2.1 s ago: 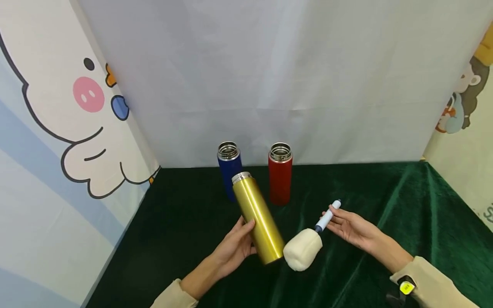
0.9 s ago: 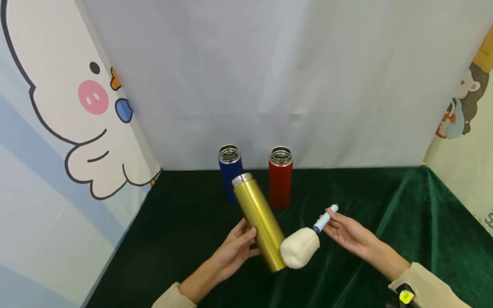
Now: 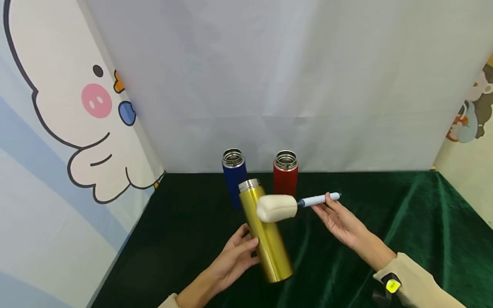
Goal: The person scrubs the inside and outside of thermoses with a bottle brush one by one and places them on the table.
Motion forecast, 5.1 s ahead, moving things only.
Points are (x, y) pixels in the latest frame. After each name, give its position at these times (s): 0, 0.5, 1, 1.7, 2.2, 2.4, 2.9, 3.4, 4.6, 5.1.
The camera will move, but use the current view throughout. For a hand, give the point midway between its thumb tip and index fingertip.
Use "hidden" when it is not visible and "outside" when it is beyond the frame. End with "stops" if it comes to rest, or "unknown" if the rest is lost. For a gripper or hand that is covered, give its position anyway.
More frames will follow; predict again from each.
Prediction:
gold thermos: (265, 231) (261, 221) (269, 232) (262, 222) (271, 237) (267, 234) (259, 220) (268, 241) (249, 211) (245, 218)
sponge bottle brush with light blue handle: (300, 204) (320, 237) (299, 190) (321, 232) (299, 181) (301, 189) (320, 230) (303, 182) (310, 236) (305, 241)
left hand: (255, 225) (255, 215) (260, 222) (254, 216) (261, 225) (258, 223) (251, 214) (261, 229) (239, 208) (236, 213)
right hand: (320, 192) (329, 206) (322, 177) (323, 199) (321, 174) (322, 183) (326, 200) (324, 178) (326, 202) (323, 201)

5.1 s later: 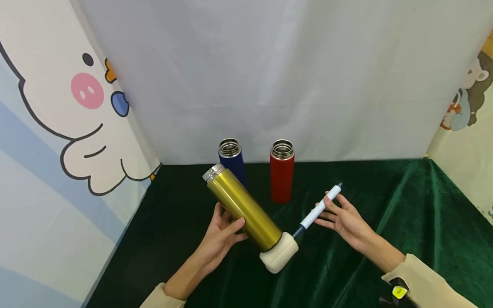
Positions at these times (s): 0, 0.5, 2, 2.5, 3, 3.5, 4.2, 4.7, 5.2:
gold thermos: (243, 208) (228, 207) (201, 171) stops
blue thermos: (234, 167) (234, 167) (234, 167) (234, 167) (235, 176) (262, 213) stops
sponge bottle brush with light blue handle: (301, 229) (321, 220) (331, 216) (334, 217) (340, 217) (329, 178) (278, 163) (267, 172) (263, 193)
left hand: (234, 204) (222, 204) (207, 182) (228, 174) (231, 170) (257, 203) (261, 207) (260, 208) (263, 215)
right hand: (319, 191) (338, 195) (347, 198) (351, 198) (356, 197) (354, 164) (295, 102) (264, 125) (255, 182)

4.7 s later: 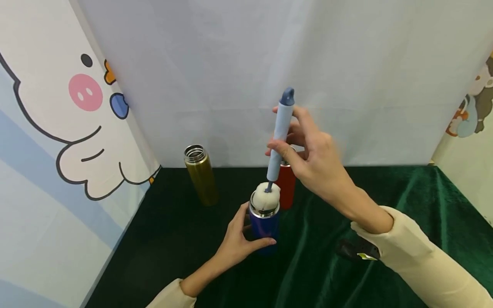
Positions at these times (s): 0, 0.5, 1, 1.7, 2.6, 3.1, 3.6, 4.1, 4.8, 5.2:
sponge bottle brush with light blue handle: (271, 181) (266, 201) (282, 207) (281, 206) (284, 203) (304, 193) (308, 194) (308, 193) (307, 193) (290, 206)
left hand: (262, 214) (264, 222) (253, 222) (250, 217) (253, 217) stops
right hand: (269, 132) (257, 189) (312, 174) (301, 189) (303, 179) (340, 154) (343, 156) unknown

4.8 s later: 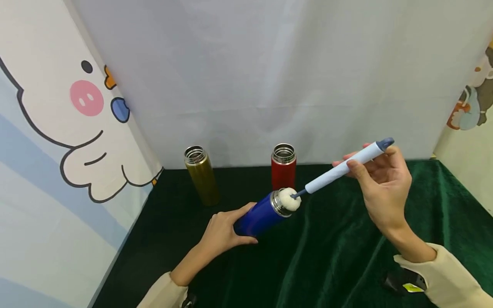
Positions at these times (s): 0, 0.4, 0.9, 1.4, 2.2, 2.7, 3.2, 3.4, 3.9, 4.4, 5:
blue thermos: (264, 215) (266, 214) (267, 212) (267, 213) (267, 214) (267, 212) (270, 211) (269, 212) (272, 212) (276, 219) (276, 218)
sponge bottle brush with light blue handle: (304, 191) (289, 204) (299, 193) (321, 185) (303, 194) (292, 197) (300, 190) (313, 183) (352, 179) (340, 189) (347, 196)
right hand: (344, 153) (309, 184) (338, 157) (364, 148) (344, 161) (321, 172) (337, 154) (355, 144) (398, 135) (389, 152) (389, 158)

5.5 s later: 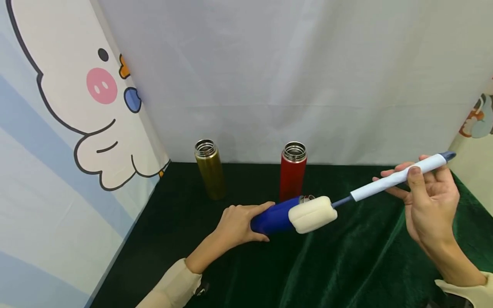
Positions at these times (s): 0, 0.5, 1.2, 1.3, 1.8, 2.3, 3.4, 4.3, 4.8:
blue thermos: (283, 216) (285, 219) (285, 219) (283, 217) (281, 219) (274, 223) (275, 226) (263, 207) (270, 228)
sponge bottle brush with light blue handle: (349, 198) (352, 181) (366, 205) (365, 208) (350, 193) (320, 182) (312, 179) (320, 230) (313, 182)
left hand: (268, 216) (269, 218) (269, 218) (268, 217) (269, 223) (268, 222) (268, 223) (256, 206) (264, 216)
right hand: (400, 163) (412, 158) (412, 169) (411, 171) (400, 170) (361, 179) (342, 171) (333, 194) (334, 178)

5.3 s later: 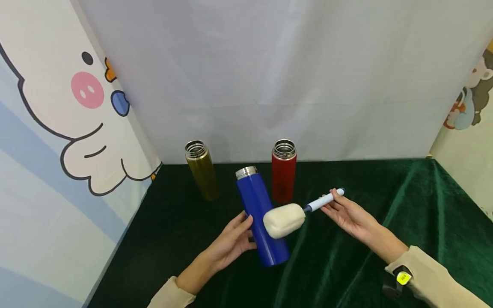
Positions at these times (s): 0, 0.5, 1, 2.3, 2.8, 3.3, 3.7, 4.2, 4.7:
blue thermos: (262, 216) (264, 221) (255, 210) (254, 211) (266, 221) (252, 213) (257, 216) (264, 224) (250, 213)
sponge bottle brush with light blue handle: (307, 210) (305, 198) (310, 218) (310, 229) (299, 181) (308, 228) (312, 235) (298, 182) (306, 218)
right hand: (325, 189) (324, 183) (325, 194) (322, 196) (323, 174) (322, 196) (320, 195) (321, 173) (321, 193)

